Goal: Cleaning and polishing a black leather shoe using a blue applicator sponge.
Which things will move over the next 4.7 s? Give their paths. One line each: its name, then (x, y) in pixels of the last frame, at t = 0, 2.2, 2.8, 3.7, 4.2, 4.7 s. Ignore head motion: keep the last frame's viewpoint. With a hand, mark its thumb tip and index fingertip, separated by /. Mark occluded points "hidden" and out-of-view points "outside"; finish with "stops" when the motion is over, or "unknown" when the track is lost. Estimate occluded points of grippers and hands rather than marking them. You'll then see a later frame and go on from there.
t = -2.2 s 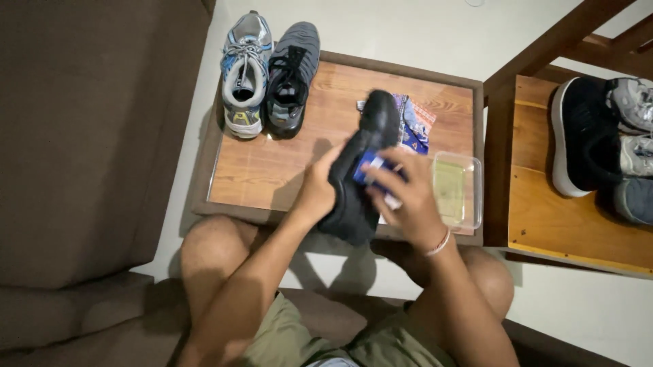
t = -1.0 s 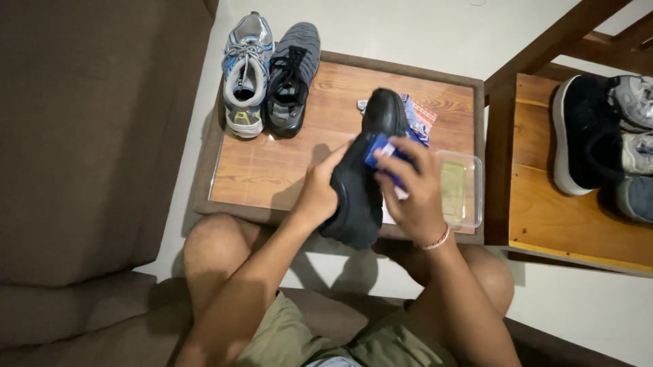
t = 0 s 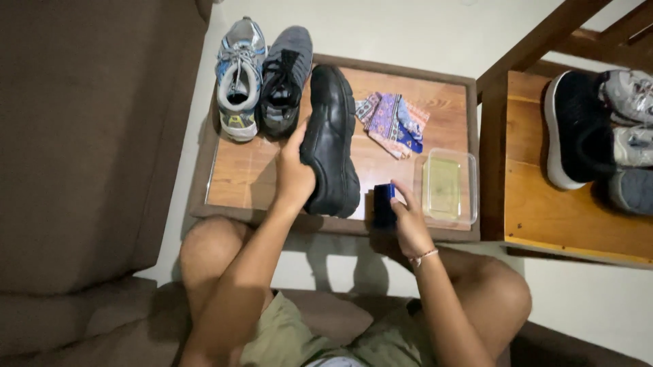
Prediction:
black leather shoe: (331, 143) (345, 162) (343, 158) (344, 146) (352, 148) (352, 143)
blue shoe polish applicator brush: (385, 205) (389, 212) (387, 214) (489, 165) (441, 144) (355, 162)
left hand: (323, 146)/(309, 116) (330, 167)/(327, 134) (336, 159)/(327, 129) (339, 149)/(326, 119) (345, 154)/(332, 123) (343, 157)/(334, 121)
right hand: (394, 198)/(395, 177) (542, 364)/(571, 356) (371, 228)/(402, 220) (484, 162)/(512, 150) (426, 160)/(452, 128) (341, 177)/(346, 141)

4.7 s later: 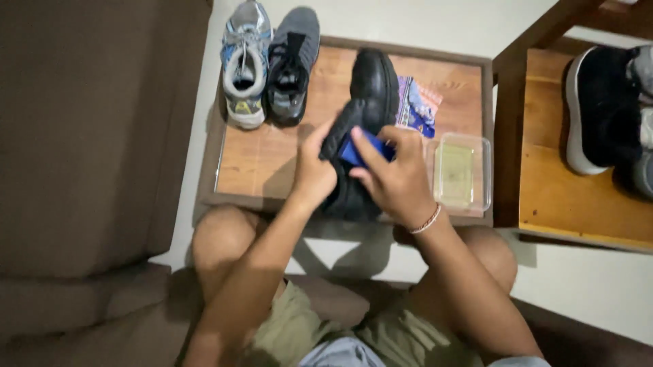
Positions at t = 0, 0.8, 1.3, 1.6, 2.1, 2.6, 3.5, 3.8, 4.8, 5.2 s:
black leather shoe: (362, 131) (353, 111) (347, 114) (362, 132) (351, 120) (337, 106) (377, 144) (366, 135) (368, 143) (363, 140)
blue shoe polish applicator brush: (365, 151) (372, 140) (359, 155) (386, 125) (366, 153) (357, 167) (438, 103) (375, 146) (426, 112) (418, 121)
left hand: (353, 146)/(343, 108) (351, 123)/(339, 86) (344, 130)/(333, 92) (358, 142)/(348, 102) (350, 130)/(334, 95) (334, 111)/(322, 80) (343, 151)/(371, 126) (341, 145)/(359, 125) (351, 144)/(364, 133) (346, 142)/(360, 129)
right hand: (351, 167)/(356, 129) (359, 159)/(364, 123) (348, 171)/(345, 142) (367, 146)/(371, 113) (352, 172)/(348, 144) (346, 184)/(341, 157) (412, 118)/(430, 92) (373, 153)/(374, 134) (407, 121)/(417, 98) (403, 128)/(416, 102)

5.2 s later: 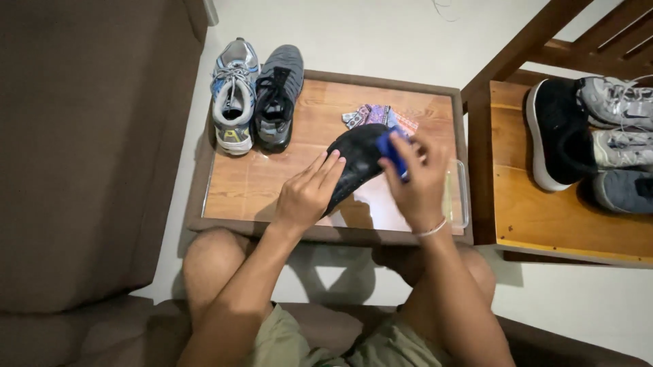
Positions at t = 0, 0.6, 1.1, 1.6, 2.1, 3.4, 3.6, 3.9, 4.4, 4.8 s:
black leather shoe: (347, 168) (344, 161) (340, 162) (343, 169) (338, 154) (363, 173) (365, 174) (358, 169) (351, 168) (341, 162)
blue shoe polish applicator brush: (397, 150) (365, 173) (367, 158) (372, 152) (445, 167) (383, 163) (420, 140) (417, 142) (355, 182) (338, 203)
left hand: (332, 170)/(344, 158) (317, 169)/(330, 147) (322, 168)/(326, 142) (328, 167)/(327, 142) (322, 158)/(320, 132) (343, 177)/(361, 165) (350, 177)/(366, 168) (335, 175)/(354, 157) (330, 175)/(338, 147) (329, 171)/(329, 145)
right hand: (384, 157)/(394, 134) (364, 179)/(371, 155) (358, 171)/(370, 147) (356, 167)/(372, 140) (427, 178)/(452, 152) (377, 174)/(382, 149) (400, 153)/(404, 134) (405, 153)/(412, 132) (358, 191)/(354, 170) (340, 208)/(337, 186)

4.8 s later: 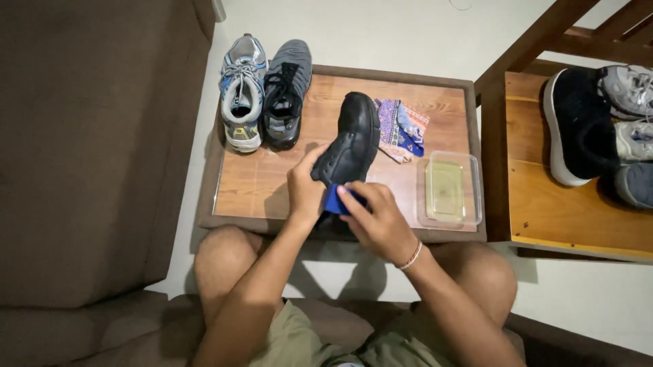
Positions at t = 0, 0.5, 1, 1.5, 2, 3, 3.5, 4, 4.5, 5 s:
black leather shoe: (347, 159) (348, 168) (352, 178) (355, 180) (346, 171) (344, 163) (358, 176) (354, 174) stops
blue shoe polish applicator brush: (344, 201) (359, 173) (371, 159) (373, 164) (358, 191) (343, 216) (389, 154) (401, 152) (382, 165) (456, 175)
left hand: (335, 169)/(334, 141) (335, 172)/(333, 146) (329, 180)/(336, 153) (333, 178)/(340, 152) (323, 172)/(330, 146) (323, 172)/(332, 144) (335, 181)/(351, 157) (347, 171)/(358, 164) (350, 171)/(356, 167) (342, 178)/(352, 169)
right hand: (346, 206)/(344, 184) (360, 187)/(359, 164) (367, 177)/(368, 151) (368, 183)/(365, 158) (358, 207)/(351, 183) (349, 224)/(339, 206) (387, 169)/(384, 145) (392, 161)/(393, 137) (381, 171)/(376, 152) (445, 182)/(462, 163)

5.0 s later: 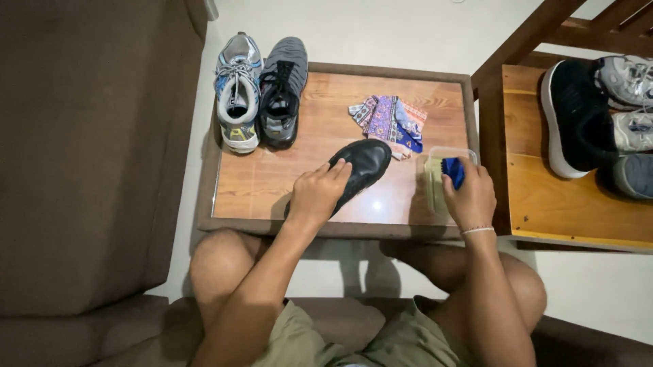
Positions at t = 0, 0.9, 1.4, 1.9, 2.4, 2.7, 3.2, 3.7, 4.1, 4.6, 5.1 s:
black leather shoe: (347, 175) (341, 183) (332, 177) (347, 167) (362, 163) (364, 168) (357, 167) (361, 151) (357, 156) (350, 171) (351, 144)
blue shoe polish applicator brush: (453, 171) (409, 168) (366, 172) (383, 162) (432, 135) (385, 157) (417, 141) (427, 141) (415, 140) (395, 158) (427, 136)
left hand: (339, 177)/(349, 167) (310, 190)/(313, 183) (297, 186)/(292, 166) (328, 175)/(300, 136) (330, 179)/(316, 147) (330, 179)/(325, 159) (317, 169)/(302, 147) (308, 163)/(310, 143) (310, 164)/(315, 146) (312, 166)/(322, 152) (300, 166)/(299, 147)
right hand: (442, 178)/(458, 159) (400, 178)/(407, 154) (359, 183)/(362, 160) (371, 170)/(378, 146) (417, 141)/(432, 118) (381, 166)/(388, 146) (404, 149)/(415, 127) (410, 151)/(422, 130) (401, 148)/(413, 127) (392, 159)/(402, 137) (415, 146)/(427, 126)

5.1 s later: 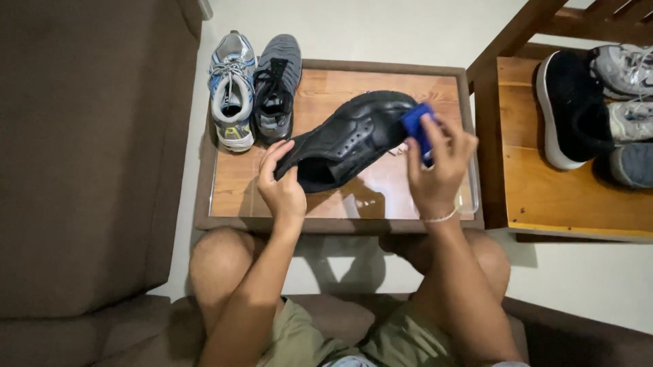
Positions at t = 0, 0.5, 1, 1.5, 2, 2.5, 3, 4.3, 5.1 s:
black leather shoe: (345, 141) (355, 133) (350, 136) (350, 150) (335, 174) (324, 183) (327, 185) (339, 169) (331, 150)
blue shoe polish applicator brush: (420, 131) (415, 128) (385, 139) (376, 150) (379, 147) (359, 161) (353, 168) (351, 173) (352, 158)
left hand: (295, 164)/(293, 144) (301, 161)/(298, 145) (304, 161)/(298, 146) (310, 166)/(304, 146) (332, 183)/(313, 164) (333, 186)/(312, 180) (341, 189)/(325, 178) (341, 174)/(312, 133) (291, 162)/(267, 138)
right hand: (409, 141)/(420, 120) (402, 141)/(417, 120) (382, 151)/(386, 131) (373, 158)/(375, 136) (369, 159)/(373, 138) (352, 171)/(357, 147) (350, 174)/(356, 150) (344, 185)/(350, 155) (349, 164)/(359, 141)

